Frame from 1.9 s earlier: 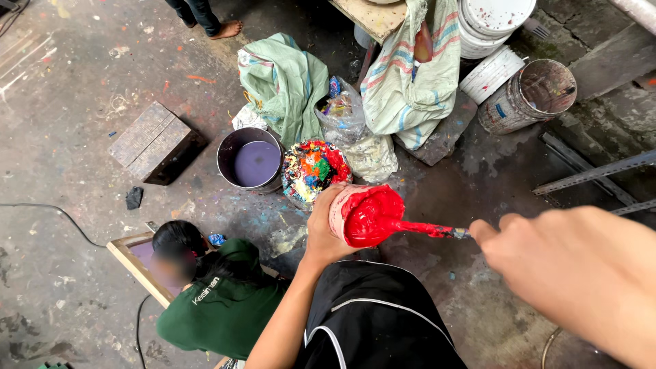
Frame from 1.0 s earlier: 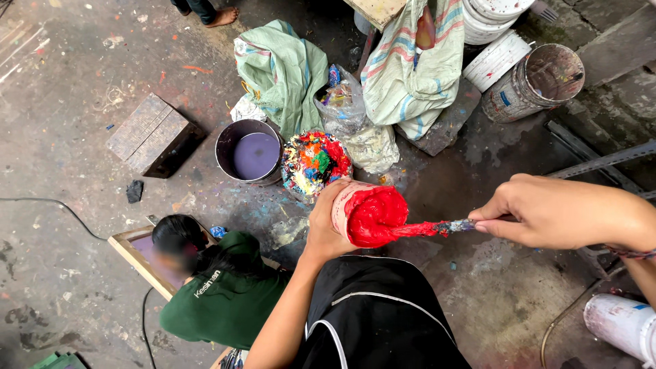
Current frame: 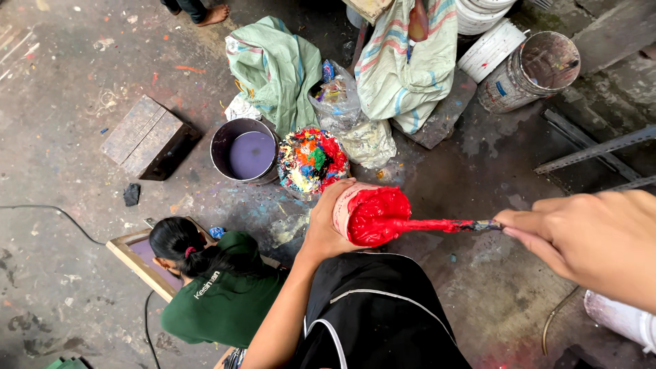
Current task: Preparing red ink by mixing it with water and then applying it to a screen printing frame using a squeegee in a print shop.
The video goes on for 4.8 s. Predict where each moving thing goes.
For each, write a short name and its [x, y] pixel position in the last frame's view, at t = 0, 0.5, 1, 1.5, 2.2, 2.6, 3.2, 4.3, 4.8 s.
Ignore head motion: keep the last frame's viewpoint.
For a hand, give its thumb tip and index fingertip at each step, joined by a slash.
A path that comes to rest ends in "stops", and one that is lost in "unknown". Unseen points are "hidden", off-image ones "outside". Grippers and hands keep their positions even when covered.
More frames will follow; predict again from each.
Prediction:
cup of red ink: [372, 215] [377, 218] [377, 220] [372, 215] [356, 202] [356, 202] [363, 203] [371, 204] [372, 203]
ink-covered mixing stick: [451, 225] [442, 220] [444, 214] [442, 219] [434, 206] [410, 204] [418, 207] [423, 219] [432, 211]
left hand: [377, 242]/[352, 184] [380, 246]/[358, 189] [382, 248]/[357, 189] [379, 232]/[348, 187] [363, 217]/[326, 185] [363, 213]/[329, 181] [371, 219]/[339, 183] [379, 218]/[346, 186] [380, 221]/[348, 185]
right hand: [512, 235]/[498, 219] [488, 223]/[477, 212] [485, 213]/[468, 208] [485, 223]/[468, 211] [485, 211]/[466, 198] [453, 207]/[435, 197] [448, 203]/[437, 198] [444, 218]/[436, 213] [456, 211]/[449, 204]

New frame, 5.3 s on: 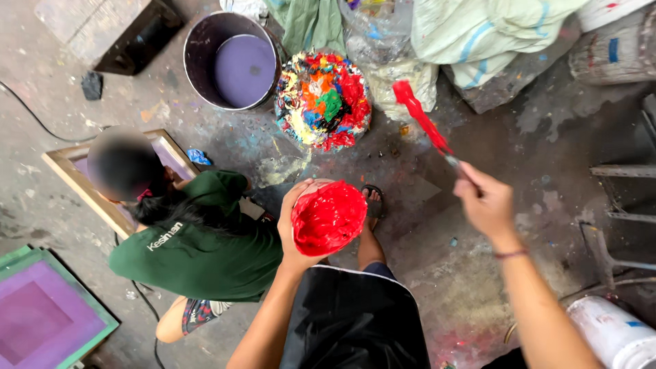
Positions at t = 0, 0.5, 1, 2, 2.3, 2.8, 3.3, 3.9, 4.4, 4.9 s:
cup of red ink: [328, 217] [318, 209] [328, 206] [338, 213] [333, 214] [338, 237] [350, 230] [359, 232] [357, 221] [346, 202]
ink-covered mixing stick: [437, 139] [363, 129] [370, 133] [359, 145] [401, 159] [435, 213] [470, 240] [439, 219] [447, 232] [449, 242]
left hand: [344, 241]/[307, 188] [333, 227]/[296, 185] [342, 225]/[308, 181] [352, 234]/[319, 188] [341, 239]/[319, 186] [317, 265]/[338, 222] [336, 259]/[350, 203] [342, 255]/[355, 203] [348, 253]/[354, 194] [336, 203]/[314, 183]
right hand: [462, 182]/[459, 164] [373, 164]/[373, 152] [380, 162]/[377, 161] [356, 181]/[367, 167] [410, 191]/[410, 180] [514, 210]/[482, 197] [544, 285]/[521, 243] [511, 243]/[483, 219] [521, 260]/[493, 229] [517, 284]/[489, 246]

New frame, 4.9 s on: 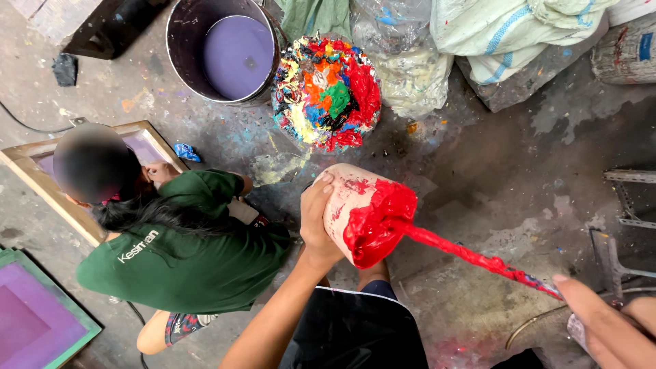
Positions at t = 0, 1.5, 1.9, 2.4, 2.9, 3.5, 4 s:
cup of red ink: [369, 214] [372, 206] [376, 209] [383, 214] [380, 211] [370, 196] [364, 196]
ink-covered mixing stick: [497, 266] [462, 252] [495, 244] [485, 248] [455, 244] [426, 244] [467, 231]
left hand: [356, 215]/[330, 190] [369, 215]/[338, 179] [367, 218]/[344, 180] [377, 226]/[360, 180] [374, 236]/[358, 178] [375, 221]/[341, 167] [364, 205]/[330, 167]
right hand: [592, 327]/[554, 276] [517, 260]/[511, 271] [575, 277]/[543, 258] [557, 254]/[529, 234] [511, 249]/[486, 247] [471, 262]/[457, 270] [538, 266]/[519, 243]

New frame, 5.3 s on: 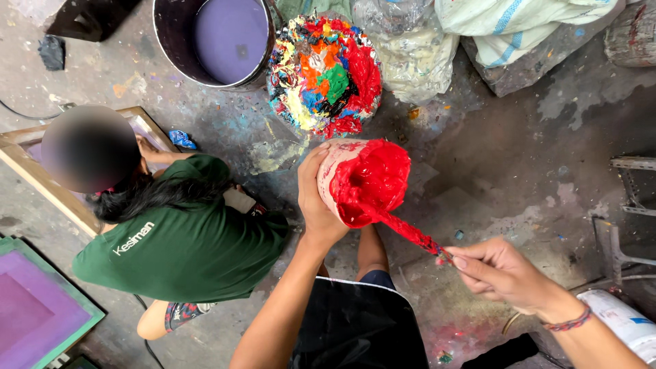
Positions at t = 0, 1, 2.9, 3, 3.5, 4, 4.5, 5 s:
cup of red ink: [364, 182] [308, 188] [370, 297] [369, 296] [376, 292] [385, 263] [380, 218] [370, 194]
ink-covered mixing stick: [418, 238] [416, 87] [473, 240] [481, 235] [501, 246] [506, 245] [525, 223] [554, 183]
left hand: [375, 196]/[327, 154] [338, 200]/[279, 166] [309, 310]/[354, 293] [308, 311]/[356, 296] [327, 315]/[366, 285] [340, 288]/[373, 241] [353, 247]/[373, 195] [360, 229]/[358, 159]
right hand: [457, 264]/[438, 267] [418, 144]/[422, 119] [594, 251]/[496, 213] [593, 267]/[504, 214] [600, 307]/[553, 219] [568, 325]/[562, 226] [604, 226]/[568, 208] outside/[621, 179]

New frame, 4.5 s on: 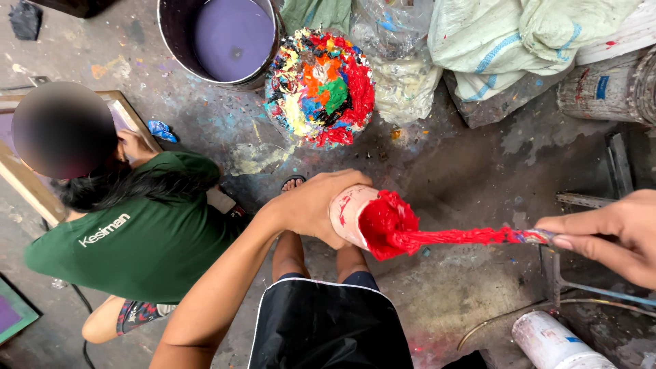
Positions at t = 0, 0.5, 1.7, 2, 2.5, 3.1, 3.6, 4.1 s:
cup of red ink: [374, 221] [367, 198] [328, 229] [327, 232] [321, 235] [320, 230] [337, 227] [337, 220]
ink-covered mixing stick: [497, 237] [520, 205] [372, 121] [354, 137] [358, 128] [451, 157] [432, 217] [434, 210]
left hand: [347, 247]/[370, 199] [355, 230]/[360, 165] [342, 276]/[320, 194] [350, 268]/[323, 199] [333, 278]/[311, 192] [322, 270]/[301, 191] [320, 260]/[322, 191] [323, 255]/[319, 187]
right hand: [562, 243]/[533, 226] [601, 226]/[573, 206] [369, 156]/[374, 138] [355, 166]/[357, 171] [355, 160]/[359, 154] [470, 204]/[461, 197] [533, 236]/[488, 214] [488, 215]/[477, 198]

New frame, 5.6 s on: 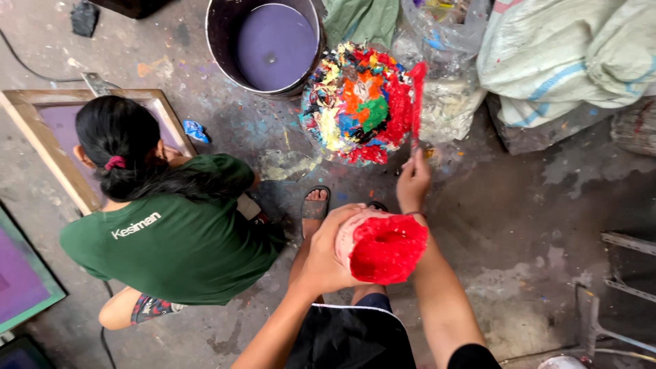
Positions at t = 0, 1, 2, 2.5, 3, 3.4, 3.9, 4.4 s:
cup of red ink: [382, 247] [383, 254] [393, 261] [393, 284] outside outside outside outside
ink-covered mixing stick: [416, 118] [401, 169] [402, 146] [415, 196] outside hidden hidden hidden
left hand: [385, 277]/[359, 212] [383, 286]/[364, 219] [390, 295]/[375, 225] [392, 315]/[376, 241] outside outside outside outside
right hand: [412, 165]/[418, 152] [399, 197]/[402, 194] [399, 176]/[401, 173] [418, 222]/[409, 223] outside unknown

